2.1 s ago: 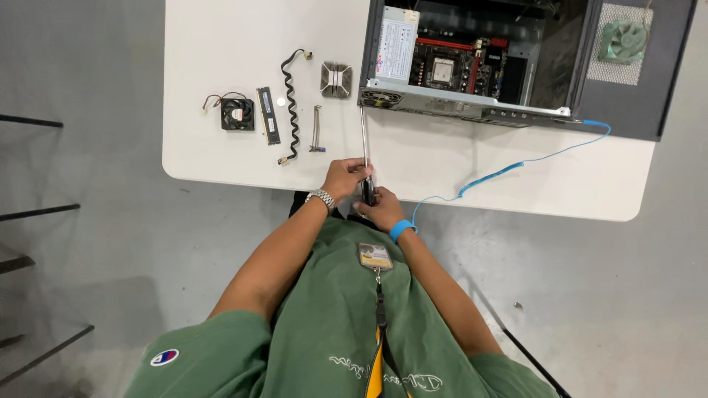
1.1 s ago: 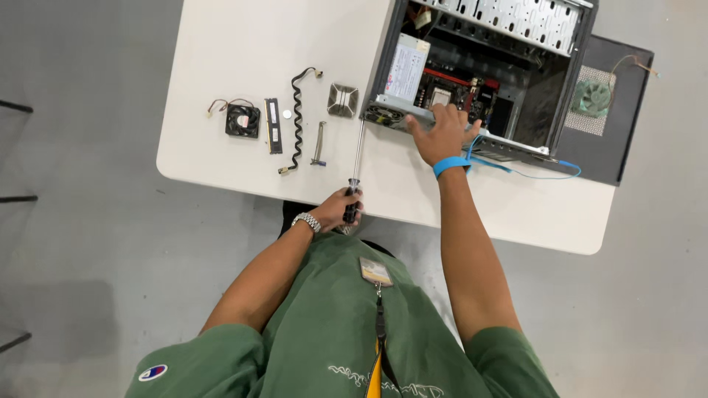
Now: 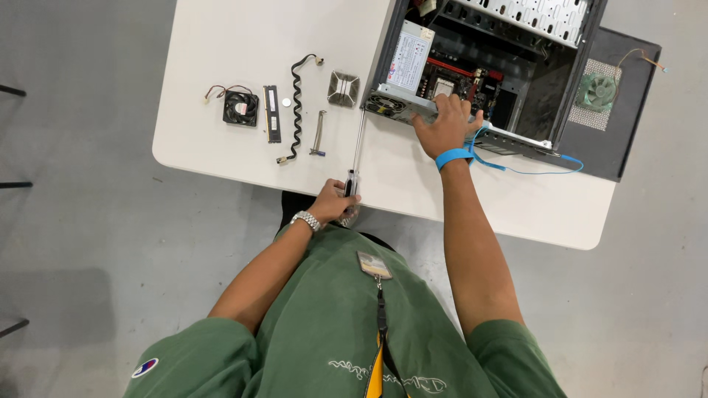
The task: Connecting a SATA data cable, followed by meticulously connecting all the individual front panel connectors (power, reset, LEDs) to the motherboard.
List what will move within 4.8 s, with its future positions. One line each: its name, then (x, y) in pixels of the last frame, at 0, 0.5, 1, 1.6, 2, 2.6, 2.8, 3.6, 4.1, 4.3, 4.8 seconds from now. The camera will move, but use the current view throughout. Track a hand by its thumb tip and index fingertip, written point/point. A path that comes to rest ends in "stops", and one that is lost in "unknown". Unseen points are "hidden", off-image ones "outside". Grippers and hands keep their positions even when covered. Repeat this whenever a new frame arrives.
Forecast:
left hand: (360, 198)/(347, 189) (360, 202)/(343, 189) (350, 198)/(332, 186) (353, 204)/(338, 197) (353, 212)/(338, 200) (357, 211)/(345, 201) (355, 213)/(343, 203) (363, 213)/(359, 207) (362, 214)/(361, 207) (355, 211)/(341, 203) (348, 209)/(337, 199)

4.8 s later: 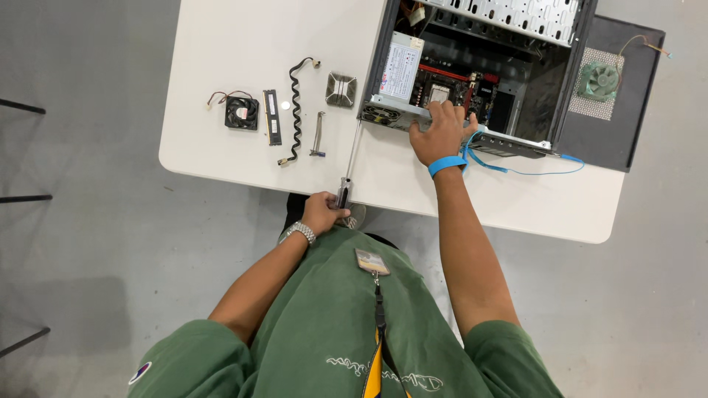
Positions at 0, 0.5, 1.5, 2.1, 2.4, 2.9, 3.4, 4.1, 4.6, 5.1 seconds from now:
long screwdriver with black and clear handle: (350, 171) (351, 169) (351, 169) (358, 168) (352, 166) (354, 166) (352, 164) (341, 146) (350, 131) (350, 131)
left hand: (346, 210)/(335, 200) (350, 206)/(341, 196) (350, 205)/(339, 197) (360, 206)/(351, 204) (354, 203)/(347, 199) (353, 201)/(352, 195) (350, 201)/(348, 194) (338, 185)/(329, 171) (331, 169)/(331, 162) (307, 116)/(302, 112)
right hand: (417, 124)/(424, 115) (416, 123)/(425, 115) (416, 122)/(425, 113) (416, 123)/(426, 112) (415, 121)/(425, 112) (416, 121)/(426, 113) (416, 120)/(424, 111) (416, 124)/(426, 117) (411, 125)/(420, 119) (473, 163)/(484, 161)

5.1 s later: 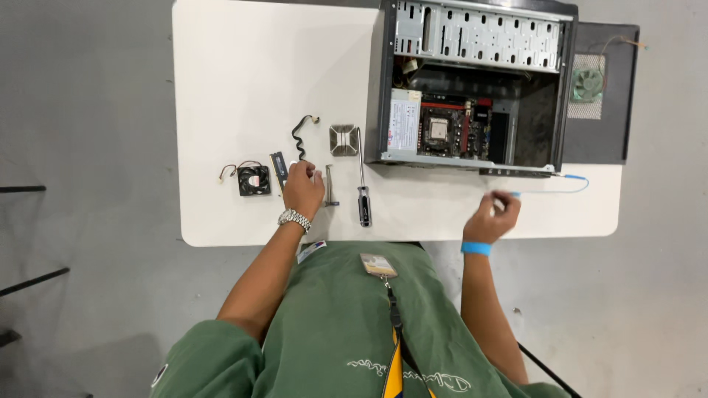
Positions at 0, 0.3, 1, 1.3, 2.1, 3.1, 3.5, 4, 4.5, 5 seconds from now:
square metal CPU heatsink: (344, 140) (348, 136) (343, 166) (359, 173) (457, 129) (443, 132) stops
metal heatsink retention clip with blue lever: (330, 186) (330, 186) (330, 186) (330, 186) (330, 186) (330, 186) (330, 186) (330, 186) (330, 186) (324, 168)
left hand: (319, 174)/(313, 170) (344, 162)/(348, 118) (352, 185)/(333, 151) (374, 194)/(350, 160) (445, 149)/(466, 85) (433, 117)/(412, 73) (435, 116)/(412, 73) (435, 115)/(413, 73) (434, 114)/(414, 75) (329, 160)/(323, 164)
right hand: (487, 195)/(497, 192) (468, 221)/(469, 216) (452, 164)/(462, 158) (450, 166)/(461, 162) (464, 149)/(470, 93) (453, 149)/(454, 116) (452, 149)/(454, 115) (451, 149)/(452, 115) (450, 149)/(450, 116) (453, 142)/(455, 105)

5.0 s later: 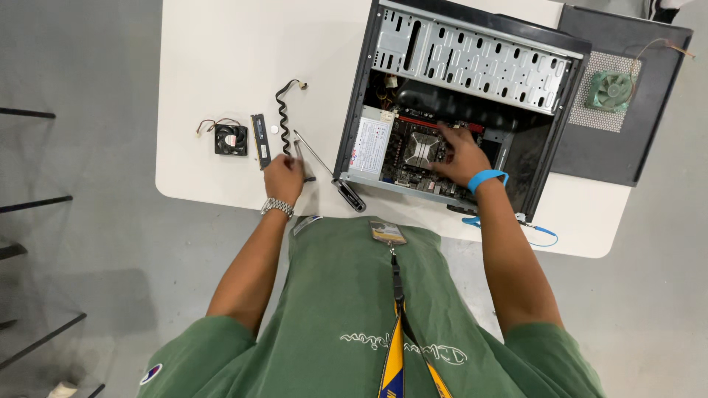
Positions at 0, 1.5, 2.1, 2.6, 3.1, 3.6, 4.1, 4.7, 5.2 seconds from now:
metal heatsink retention clip with blue lever: (301, 161) (433, 133) (435, 154) (430, 158) (429, 156) (428, 154) (424, 157) (421, 152) (420, 153)
left hand: (300, 158)/(294, 161) (386, 139)/(393, 135) (377, 132)/(375, 132) stops
right hand: (427, 166)/(438, 126) (424, 166)/(429, 158) (420, 182)/(423, 175) (414, 187)/(422, 178) (412, 185)/(421, 177) (418, 179)/(423, 174) (429, 159)/(425, 158) (429, 133)/(424, 124) (428, 134)/(426, 129)

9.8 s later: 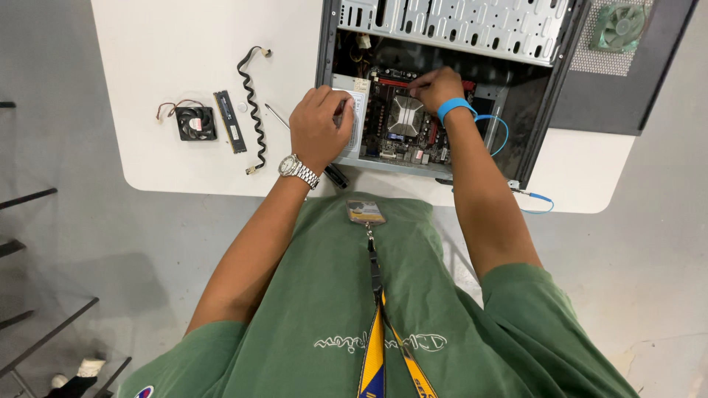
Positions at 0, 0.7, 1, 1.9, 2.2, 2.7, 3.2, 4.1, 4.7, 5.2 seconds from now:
right hand: (413, 91)/(410, 89) (418, 91)/(412, 96) (422, 90)/(411, 89) (406, 132)/(396, 132) (401, 135)/(391, 127) (396, 141)/(398, 136) (403, 140)/(424, 126) (399, 139)/(435, 133) (396, 138)/(423, 148) (410, 144)/(419, 134)

